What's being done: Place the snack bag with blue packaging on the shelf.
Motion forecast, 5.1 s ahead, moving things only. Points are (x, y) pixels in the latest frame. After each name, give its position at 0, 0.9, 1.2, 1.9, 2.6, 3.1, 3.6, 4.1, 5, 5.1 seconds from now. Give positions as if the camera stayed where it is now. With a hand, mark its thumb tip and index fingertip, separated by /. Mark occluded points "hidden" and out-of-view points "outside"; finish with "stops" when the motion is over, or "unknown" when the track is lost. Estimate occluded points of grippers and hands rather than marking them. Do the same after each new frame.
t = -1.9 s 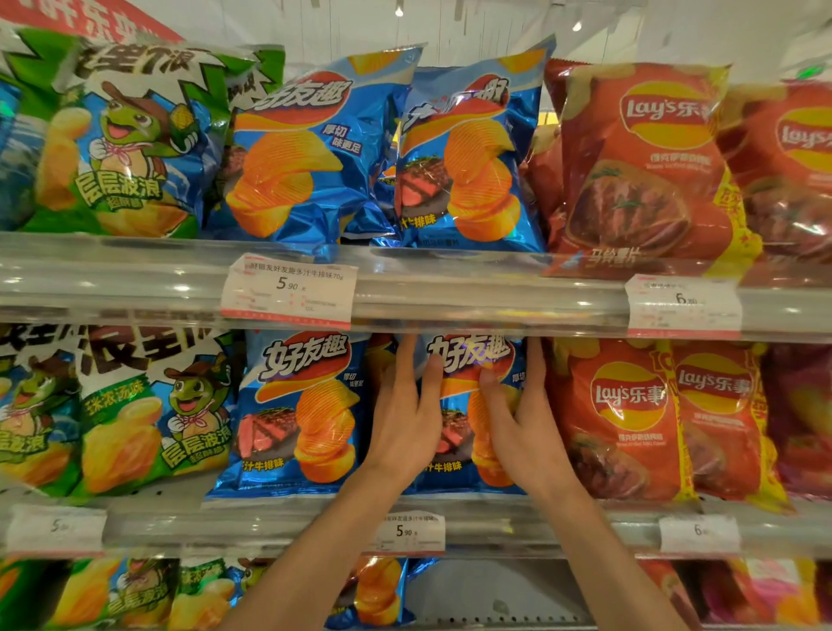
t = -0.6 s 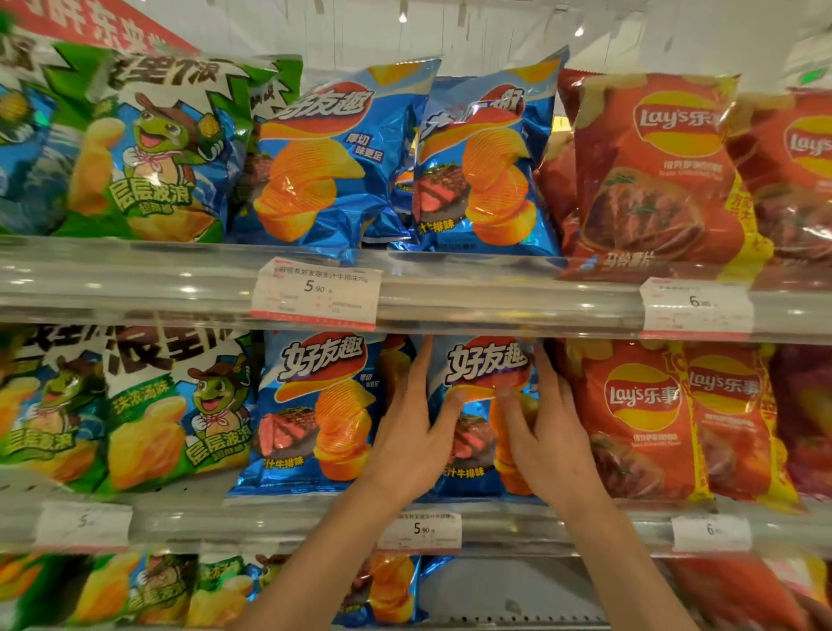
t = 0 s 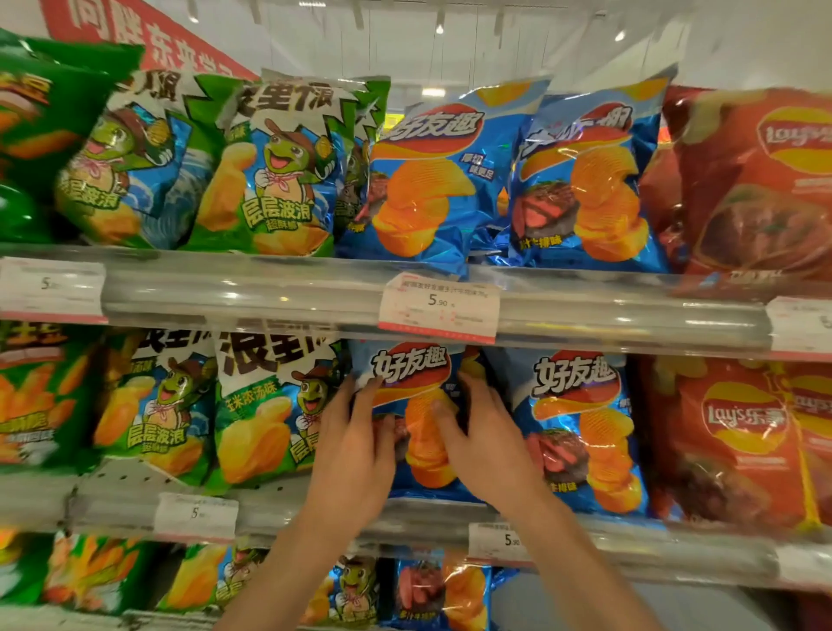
blue steak chip bag: (578, 429) (578, 429) (578, 429) (578, 429) (559, 427) stops
blue steak chip bag: (416, 419) (435, 415) stops
left hand: (383, 417)/(381, 378) (408, 376)/(390, 357) (406, 372)/(387, 332) (413, 375)/(392, 334) (431, 398)/(404, 339) (439, 398)/(406, 339) (427, 401)/(404, 341) (398, 447)/(391, 402) (260, 393)/(216, 353) (256, 387)/(218, 345)
right hand: (436, 403)/(449, 372) (467, 378)/(469, 375) (466, 376)/(491, 337) (448, 389)/(474, 346) (529, 412)/(560, 361) (523, 431)/(566, 375) (538, 431)/(578, 381) (590, 515)/(601, 486) (315, 405)/(341, 375) (299, 398)/(333, 370)

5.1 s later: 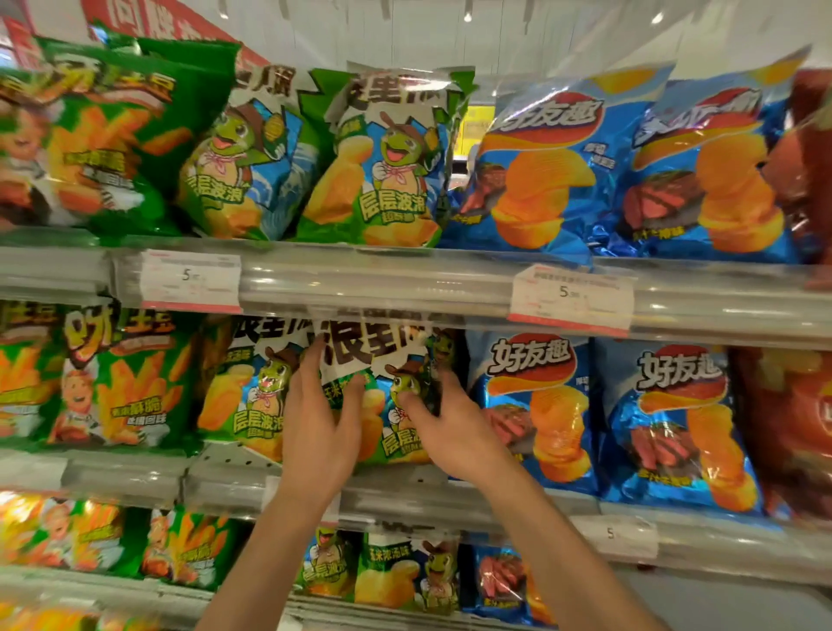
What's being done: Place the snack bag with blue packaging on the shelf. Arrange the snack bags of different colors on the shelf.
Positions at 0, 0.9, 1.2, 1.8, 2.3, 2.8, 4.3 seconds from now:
green turtle corn chip bag: (373, 388) (392, 394) (393, 396) (396, 393) (413, 393) (416, 394) (388, 396)
left hand: (358, 376)/(320, 335) (353, 325)/(353, 330) (357, 336)/(355, 337) (394, 370)/(342, 324) (417, 369)/(370, 330) (419, 376)/(358, 325) (243, 389)/(231, 358)
right hand: (400, 387)/(423, 361) (420, 334)/(434, 327) (415, 342)/(430, 336) (459, 362)/(477, 332) (507, 402)/(548, 356) (592, 396)/(636, 368) (361, 409)/(368, 389)

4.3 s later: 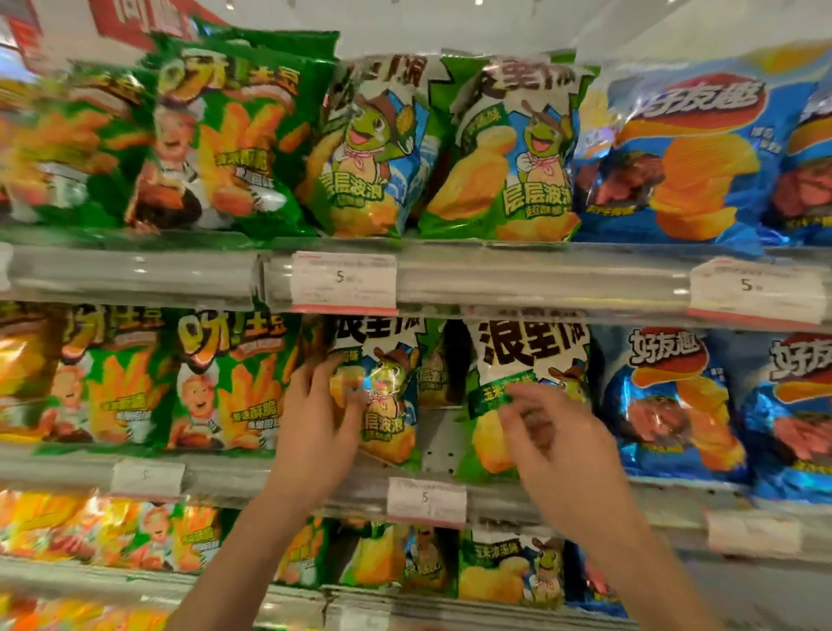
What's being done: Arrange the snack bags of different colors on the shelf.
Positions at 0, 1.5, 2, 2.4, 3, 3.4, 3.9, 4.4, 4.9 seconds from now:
green turtle corn chip bag: (526, 393) (526, 393) (526, 399) (531, 399) (546, 398) stops
green turtle corn chip bag: (374, 388) (393, 388) (402, 391) stops
green chef potato stick bag: (234, 380) (234, 380) (234, 380) (234, 380) (234, 380) (234, 380) (254, 378) (261, 380) (270, 381)
left hand: (357, 391)/(339, 358) (357, 349)/(337, 333) (403, 388)/(351, 327) (407, 385)/(351, 329) (343, 432)/(325, 393) (261, 450)/(257, 424) (196, 389)/(182, 351) (198, 353)/(179, 322) (214, 329)/(217, 331)
right hand: (502, 410)/(501, 389) (413, 348)/(457, 333) (477, 408)/(548, 354) (482, 403)/(549, 345) (581, 500)/(592, 471) (531, 500)/(530, 477) (252, 396)/(294, 365) (252, 351)/(290, 339) (261, 327)/(306, 331)

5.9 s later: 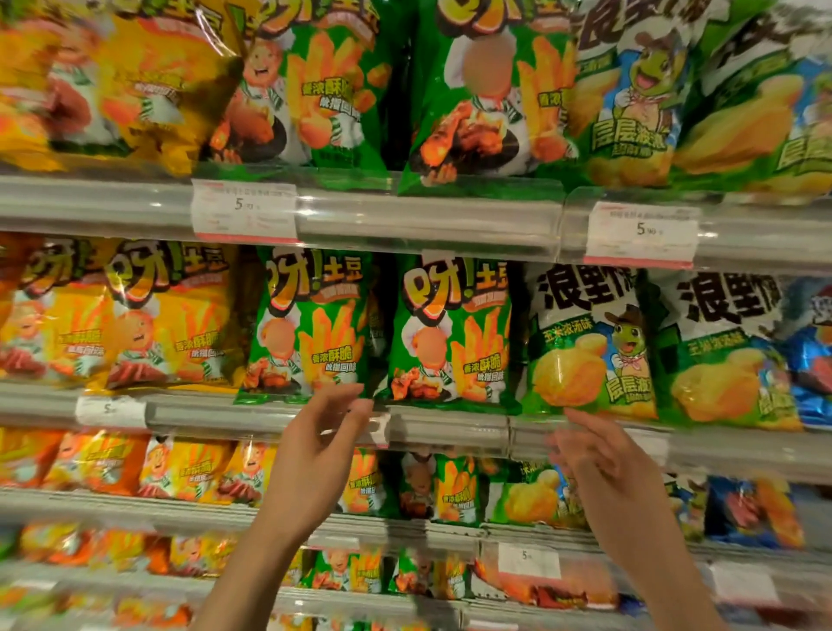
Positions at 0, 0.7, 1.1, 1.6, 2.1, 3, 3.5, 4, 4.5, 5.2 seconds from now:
green chef potato stick bag: (451, 332) (451, 332) (451, 332) (451, 332) (451, 332) (453, 337) (473, 336) stops
green chef potato stick bag: (309, 325) (312, 328) (325, 331) stops
yellow chef potato stick bag: (172, 315) (172, 315) (172, 315) (172, 315) (172, 315) (172, 315) (172, 315) (172, 315) (175, 318) (212, 324)
left hand: (366, 405)/(369, 391) (257, 344)/(247, 315) (273, 275)/(247, 247) (263, 276)/(241, 250) (282, 289)/(258, 260) (303, 305)/(267, 256) (200, 370)/(211, 336) (92, 409)/(108, 383) (87, 326)/(76, 283) (137, 292)/(114, 266)
right hand: (562, 436)/(560, 412) (417, 392)/(411, 367) (325, 290)/(376, 265) (328, 284)/(378, 276) (323, 293)/(374, 290) (392, 330)/(449, 281) (329, 409)/(362, 391) (300, 449)/(313, 434) (203, 341)/(216, 327) (192, 285)/(261, 279)

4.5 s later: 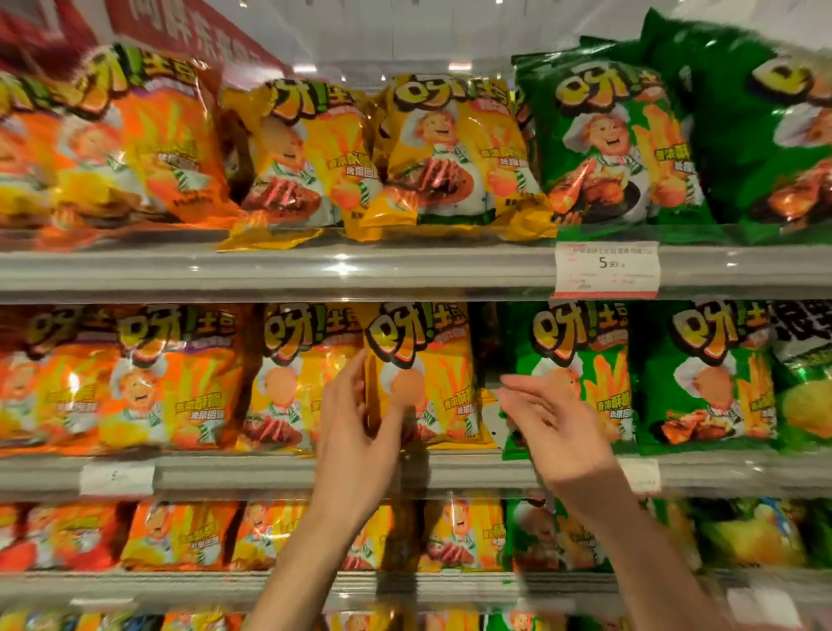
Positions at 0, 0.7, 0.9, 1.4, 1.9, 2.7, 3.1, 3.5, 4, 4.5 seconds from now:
yellow chef potato stick bag: (422, 375) (431, 377) (430, 377) (435, 378) (440, 377) stops
left hand: (402, 390)/(368, 347) (417, 352)/(359, 326) (414, 339)/(369, 320) (400, 337)/(364, 314) (409, 339)/(384, 305) (416, 354)/(389, 321) (347, 430)/(340, 401) (264, 425)/(265, 400) (259, 380)/(257, 342) (289, 358)/(272, 322)
right hand: (505, 398)/(500, 382) (465, 341)/(495, 330) (457, 338)/(480, 332) (466, 344)/(491, 338) (463, 350)/(479, 326) (461, 359)/(482, 323) (508, 425)/(507, 399) (473, 446)/(484, 434) (320, 394)/(327, 368) (328, 359)/(371, 329)

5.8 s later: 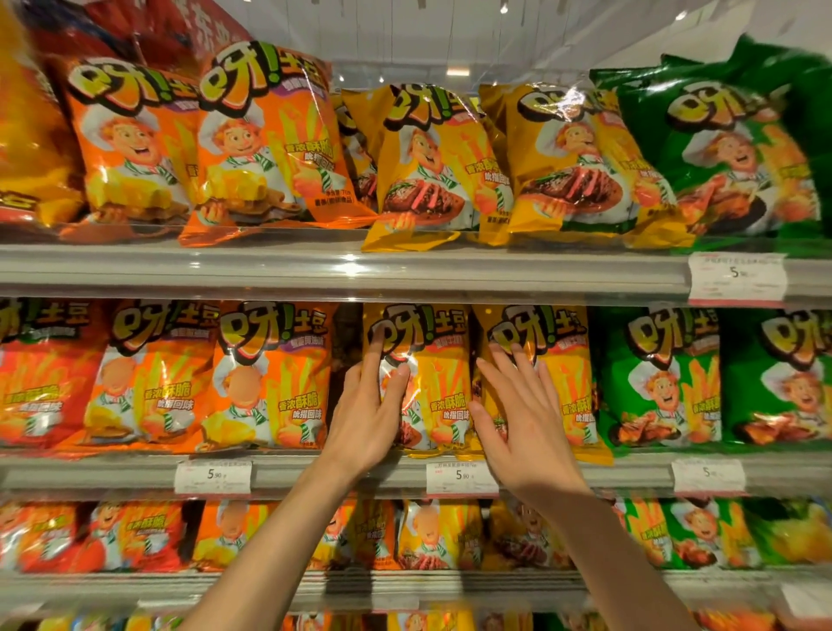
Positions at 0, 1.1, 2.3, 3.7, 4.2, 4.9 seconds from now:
yellow chef potato stick bag: (542, 380) (523, 380) stops
orange chef potato stick bag: (268, 377) (272, 375) (308, 378) (296, 377) (298, 377) (284, 374)
left hand: (405, 364)/(380, 326) (228, 370)/(211, 332) (263, 325)/(265, 326) (264, 352)/(255, 320) (267, 352)/(254, 313) (115, 467)/(134, 453)
right hand: (475, 399)/(479, 354) (289, 375)/(325, 354) (322, 335)/(362, 331) (296, 364)/(319, 327) (299, 370)/(328, 338) (294, 504)/(301, 483)

